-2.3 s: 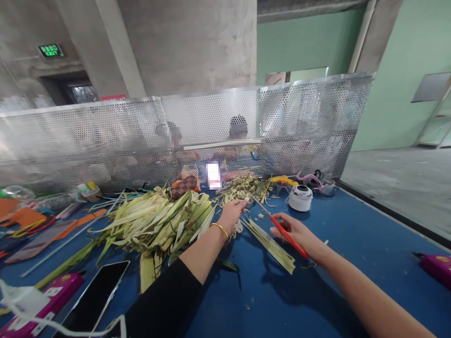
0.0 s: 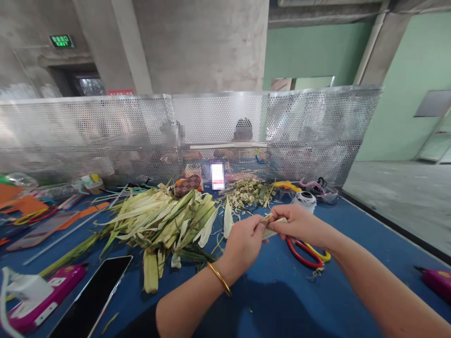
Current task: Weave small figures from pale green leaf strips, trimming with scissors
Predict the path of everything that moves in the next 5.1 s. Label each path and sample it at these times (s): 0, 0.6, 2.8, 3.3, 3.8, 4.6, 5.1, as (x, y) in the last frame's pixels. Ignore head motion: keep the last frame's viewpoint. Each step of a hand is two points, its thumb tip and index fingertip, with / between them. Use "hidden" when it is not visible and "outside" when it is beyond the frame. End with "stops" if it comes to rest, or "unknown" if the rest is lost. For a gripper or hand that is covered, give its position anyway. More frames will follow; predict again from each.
small bunch of pale green leaf strips: (272, 225) (254, 221) (242, 213) (257, 228) (242, 228) (236, 240) (254, 272)
left hand: (267, 222)/(271, 235) (253, 216)/(257, 228) unknown
right hand: (265, 230)/(272, 231) (258, 211)/(260, 212) (263, 215)/(266, 226) (257, 226)/(262, 237) (300, 195)/(297, 190) (295, 202)/(292, 207) (279, 260)/(271, 262)

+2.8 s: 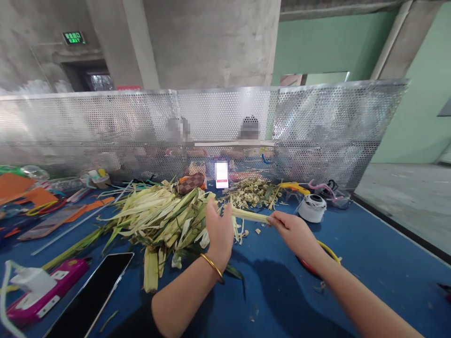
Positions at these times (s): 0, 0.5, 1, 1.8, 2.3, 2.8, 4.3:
scissors with red and yellow handles: (317, 257) (317, 257) (317, 257) (317, 257) (317, 257) (317, 257) (321, 266)
small bunch of pale green leaf strips: (247, 215) (262, 232) (246, 232) (240, 245) (258, 279) (243, 266) (227, 252)
spool of white thread: (312, 208) (312, 208) (310, 209) (319, 204) (319, 204) (307, 218) (335, 221)
right hand: (269, 219)/(271, 230) (262, 230)/(267, 242) (310, 199)/(307, 193) (303, 206)/(300, 211) (285, 268)/(276, 269) (298, 214)/(313, 208) (331, 264)/(308, 254)

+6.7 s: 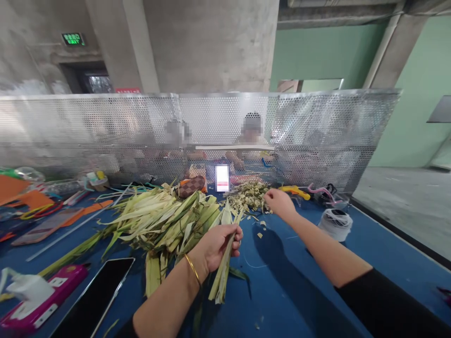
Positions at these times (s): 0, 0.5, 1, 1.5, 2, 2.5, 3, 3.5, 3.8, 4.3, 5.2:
small bunch of pale green leaf strips: (225, 261) (238, 269) (250, 281) (251, 293) (242, 283) (235, 282) (265, 271) (242, 251) (257, 251) (256, 260) (235, 245)
left hand: (239, 227)/(240, 233) (259, 240)/(258, 251) (274, 249)/(277, 264) (275, 251)/(275, 264) (257, 237)/(262, 240) (265, 249)/(264, 259) (272, 275)/(276, 289) (254, 247)/(258, 249) (264, 254)/(267, 260) (264, 263)/(267, 271) (252, 238)/(254, 245)
right hand: (267, 198)/(265, 203) (265, 238)/(258, 234) (271, 237)/(272, 243) (269, 240)/(262, 243) (271, 235)/(272, 245) (273, 240)/(274, 245) (269, 250)/(278, 257) (267, 258)/(264, 264) (269, 243)/(272, 253) (267, 246)/(272, 258) (264, 252)/(266, 265)

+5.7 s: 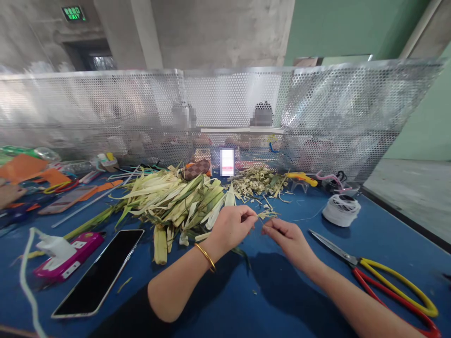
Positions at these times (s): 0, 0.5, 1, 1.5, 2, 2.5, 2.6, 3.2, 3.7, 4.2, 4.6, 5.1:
small bunch of pale green leaf strips: (236, 227) (238, 234) (239, 232) (239, 246) (250, 279) (247, 275) (246, 276) (245, 282) (245, 287) (244, 287) (243, 285) (243, 281)
left hand: (254, 218)/(257, 225) (259, 221)/(260, 226) (257, 222)/(259, 227) (259, 233)/(257, 239) (255, 239)/(260, 244) (253, 231)/(253, 237) (253, 231)/(249, 236) (260, 223)/(256, 232) (267, 246)/(264, 242) (267, 238)/(261, 239) (264, 234)/(258, 233) (263, 237)/(257, 234)
right hand: (264, 226)/(265, 237) (268, 221)/(270, 232) (265, 231)/(262, 244) (270, 225)/(271, 236) (269, 225)/(272, 237) (265, 227)/(265, 237) (264, 230)/(265, 240) (262, 233)/(268, 243) (263, 230)/(267, 239) (265, 240)/(260, 239) (264, 233)/(266, 238) (265, 230)/(261, 225)

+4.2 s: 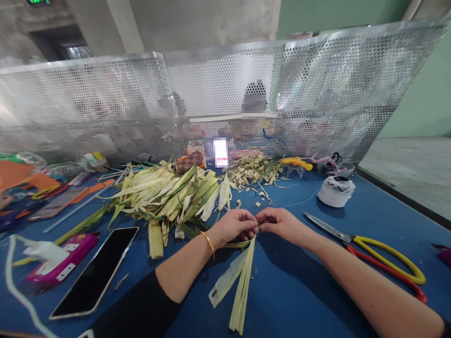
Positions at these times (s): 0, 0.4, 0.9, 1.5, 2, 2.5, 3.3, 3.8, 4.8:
small bunch of pale green leaf strips: (240, 274) (239, 272) (239, 268) (231, 264) (232, 262) (234, 258) (236, 263) (235, 262) (236, 270)
left hand: (261, 225)/(256, 226) (258, 222)/(252, 221) (257, 225)/(252, 222) (252, 220)/(252, 223) (253, 218)/(254, 220) (241, 214)/(240, 219) (253, 210)/(245, 217) (251, 207)/(247, 218) (261, 219)/(255, 221)
right hand: (260, 228)/(255, 226) (258, 220)/(261, 225) (259, 218)/(255, 213) (256, 222)/(252, 221) (257, 218)/(258, 224) (259, 224)/(262, 229) (254, 219)/(261, 229) (257, 217)/(262, 227) (257, 222)/(256, 225)

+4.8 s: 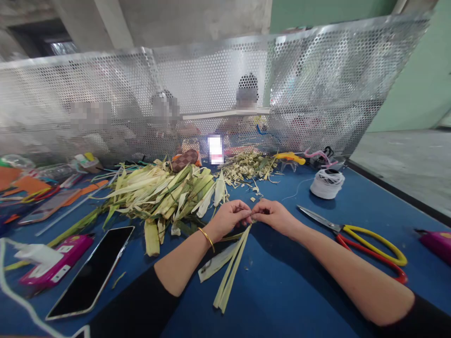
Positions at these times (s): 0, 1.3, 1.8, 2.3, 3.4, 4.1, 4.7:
small bunch of pale green leaf strips: (231, 263) (229, 257) (226, 256) (225, 258) (230, 254) (240, 252) (224, 228)
left hand: (255, 213)/(249, 215) (250, 215)/(248, 214) (248, 215)/(244, 212) (247, 210)/(248, 214) (244, 201)/(238, 208) (261, 212)/(253, 217) (250, 200)/(239, 210)
right hand: (252, 216)/(251, 219) (251, 215)/(248, 211) (251, 214)/(250, 212) (248, 214)/(245, 215) (249, 208)/(253, 216) (253, 201)/(254, 210) (249, 209)/(246, 220)

